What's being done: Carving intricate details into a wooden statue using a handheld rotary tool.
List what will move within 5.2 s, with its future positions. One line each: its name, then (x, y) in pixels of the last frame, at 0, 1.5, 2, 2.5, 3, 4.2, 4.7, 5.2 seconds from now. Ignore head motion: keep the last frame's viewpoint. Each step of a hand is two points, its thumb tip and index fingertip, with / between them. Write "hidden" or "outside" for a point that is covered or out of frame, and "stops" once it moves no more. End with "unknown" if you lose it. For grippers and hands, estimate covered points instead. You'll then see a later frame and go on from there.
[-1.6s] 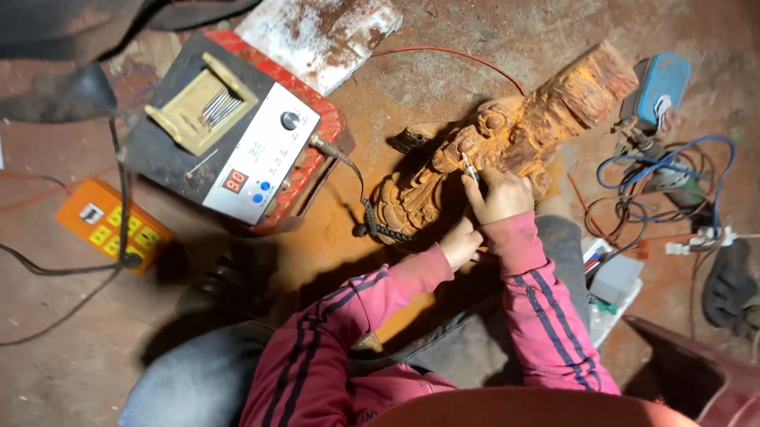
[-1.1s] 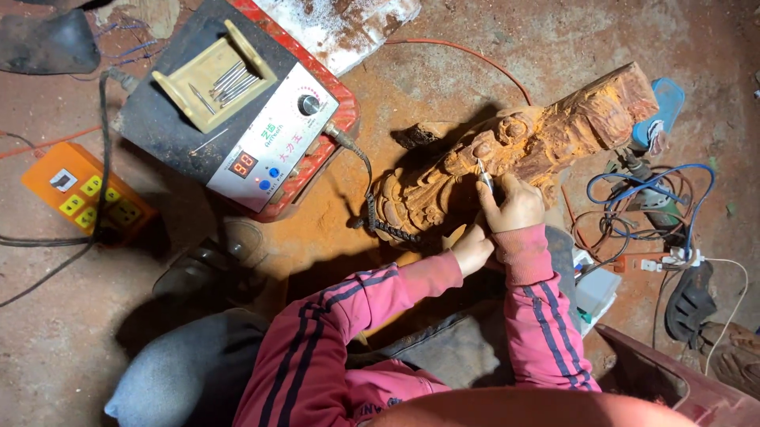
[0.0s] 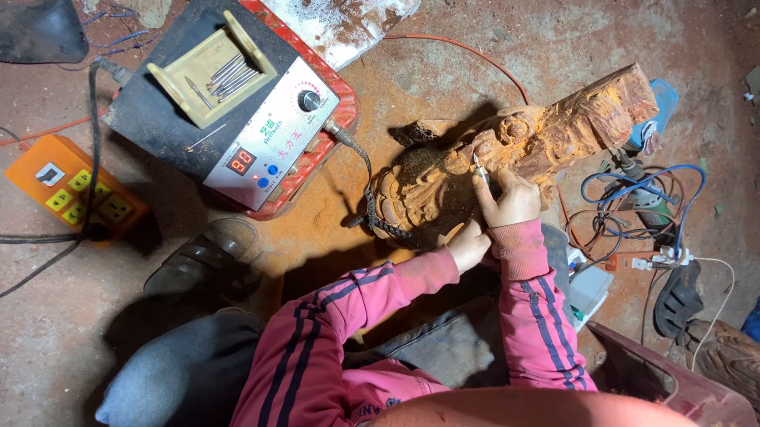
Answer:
black handheld rotary carving tool: (489, 199) (482, 198) (483, 194) (487, 192) (485, 195) (520, 209) stops
left hand: (490, 230)/(493, 210) (486, 228)/(479, 212) (491, 225)/(478, 210) (493, 224)/(477, 208) (496, 220)/(480, 212) (548, 214)/(548, 202) (541, 213)/(544, 201) (546, 219)/(550, 211)
right hand: (473, 180)/(489, 183) (468, 177)/(485, 185) (470, 175)/(485, 185) (478, 173)/(489, 182) (469, 176)/(484, 183) (485, 178)/(505, 187) stops

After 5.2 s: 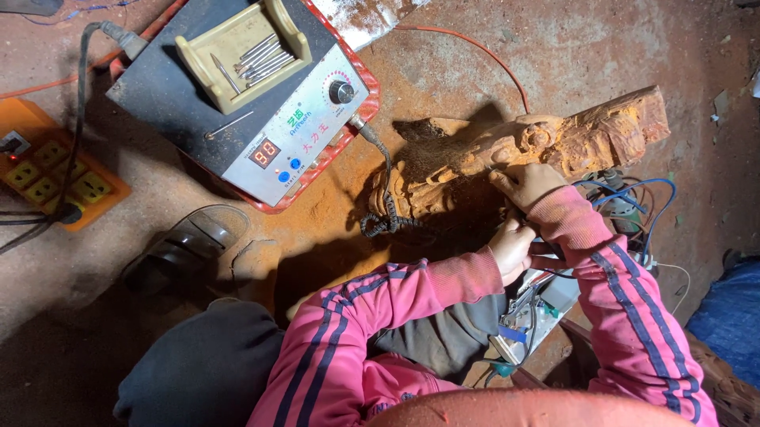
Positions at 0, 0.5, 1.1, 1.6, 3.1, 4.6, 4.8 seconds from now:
left hand: (543, 221)/(545, 213) (536, 229)/(535, 218) (529, 235)/(532, 224) (536, 211)/(539, 204) (547, 216)/(551, 211) (535, 227)/(540, 213) (536, 228)/(540, 214)
right hand: (490, 177)/(505, 189) (490, 177)/(502, 194) (493, 180)/(501, 200) (499, 180)/(516, 177) stops

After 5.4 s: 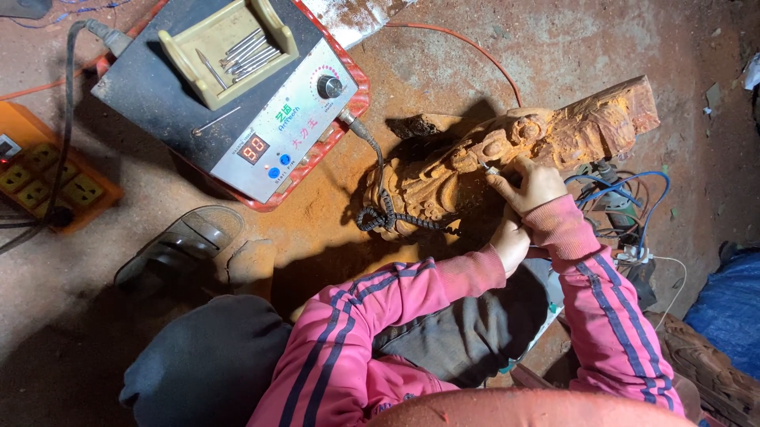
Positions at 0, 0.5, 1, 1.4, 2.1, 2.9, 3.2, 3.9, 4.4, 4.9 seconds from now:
black handheld rotary carving tool: (517, 206) (515, 206) (504, 213) (503, 209) (498, 207) (469, 216) (452, 205) (462, 209) (474, 218) (468, 214)
left hand: (536, 220)/(535, 206) (538, 218)/(535, 204) (519, 232)/(507, 220) (519, 225)/(503, 218) (515, 219)/(508, 211) (497, 225)/(475, 212) (468, 202)/(461, 207) (477, 205)/(468, 207) (478, 224)/(477, 215) (476, 219)/(473, 209)
right hand: (490, 177)/(506, 177) (492, 178)/(506, 176) (490, 184)/(493, 185) (492, 176)/(499, 190) (485, 170)/(496, 187) (474, 168)/(469, 187) (460, 159)/(451, 173) (476, 162)/(464, 181) (479, 168)/(470, 195) (477, 165)/(468, 191)

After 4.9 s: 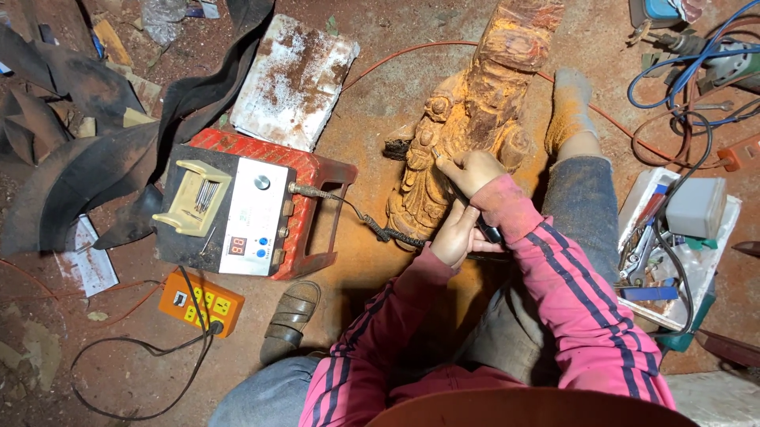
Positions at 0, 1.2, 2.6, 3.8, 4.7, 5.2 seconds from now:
black handheld rotary carving tool: (468, 203) (421, 197) (404, 183) (445, 195) (430, 197) (431, 190)
left hand: (475, 204)/(478, 193) (432, 187)/(431, 192) (426, 182)/(410, 197) (467, 198)/(454, 197) (442, 200)/(433, 204) (447, 194)/(435, 196)
right hand: (439, 162)/(455, 183) (431, 142)/(426, 147) (423, 136)/(414, 142) (433, 148)/(424, 163) (427, 149)/(417, 163) (432, 141)/(421, 155)

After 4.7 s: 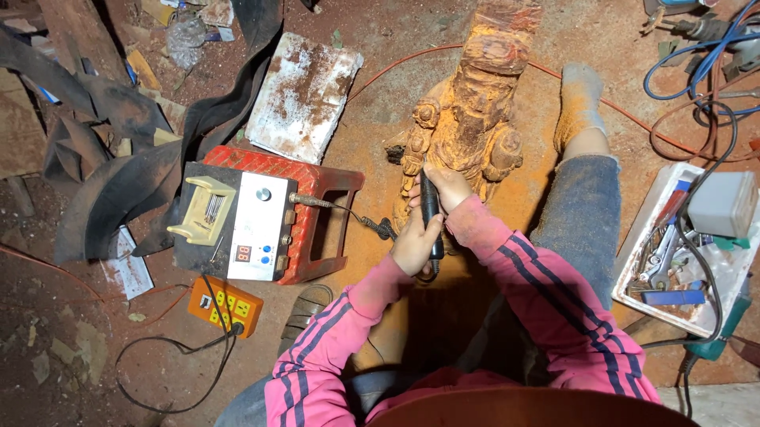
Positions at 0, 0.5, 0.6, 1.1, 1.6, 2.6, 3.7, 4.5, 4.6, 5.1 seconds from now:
black handheld rotary carving tool: (430, 212) (430, 206) (432, 205) (430, 206) (429, 210) (425, 211) (459, 212) (446, 216) stops
left hand: (436, 217)/(431, 220) (442, 211)/(433, 211) (439, 213)/(433, 215) (441, 215)/(432, 213) (438, 221)/(428, 218) (435, 214)/(428, 213) (485, 219)/(462, 211) (469, 234)/(451, 226) (461, 231)/(445, 227) (457, 229)/(443, 224)

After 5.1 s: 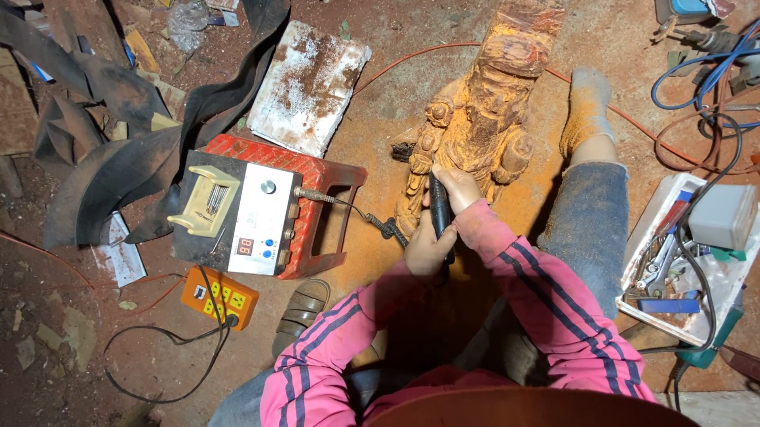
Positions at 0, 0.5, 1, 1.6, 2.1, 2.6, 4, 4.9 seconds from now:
black handheld rotary carving tool: (439, 213) (435, 215) (426, 213) (425, 207) (423, 205) (425, 199) (453, 212) (460, 207)
left hand: (456, 228)/(442, 223) (451, 230)/(437, 229) (442, 230)/(429, 222) (437, 219)/(425, 213) (436, 218)/(421, 215) (439, 219)/(423, 215) (454, 224)/(453, 218) (461, 222)/(454, 212)
right hand: (430, 165)/(431, 184) (426, 168)/(427, 187) (425, 166)/(420, 184) (427, 157)/(419, 172) (433, 153)/(427, 172) (435, 150)/(427, 168) (443, 170)/(439, 180) (450, 164)/(445, 176)

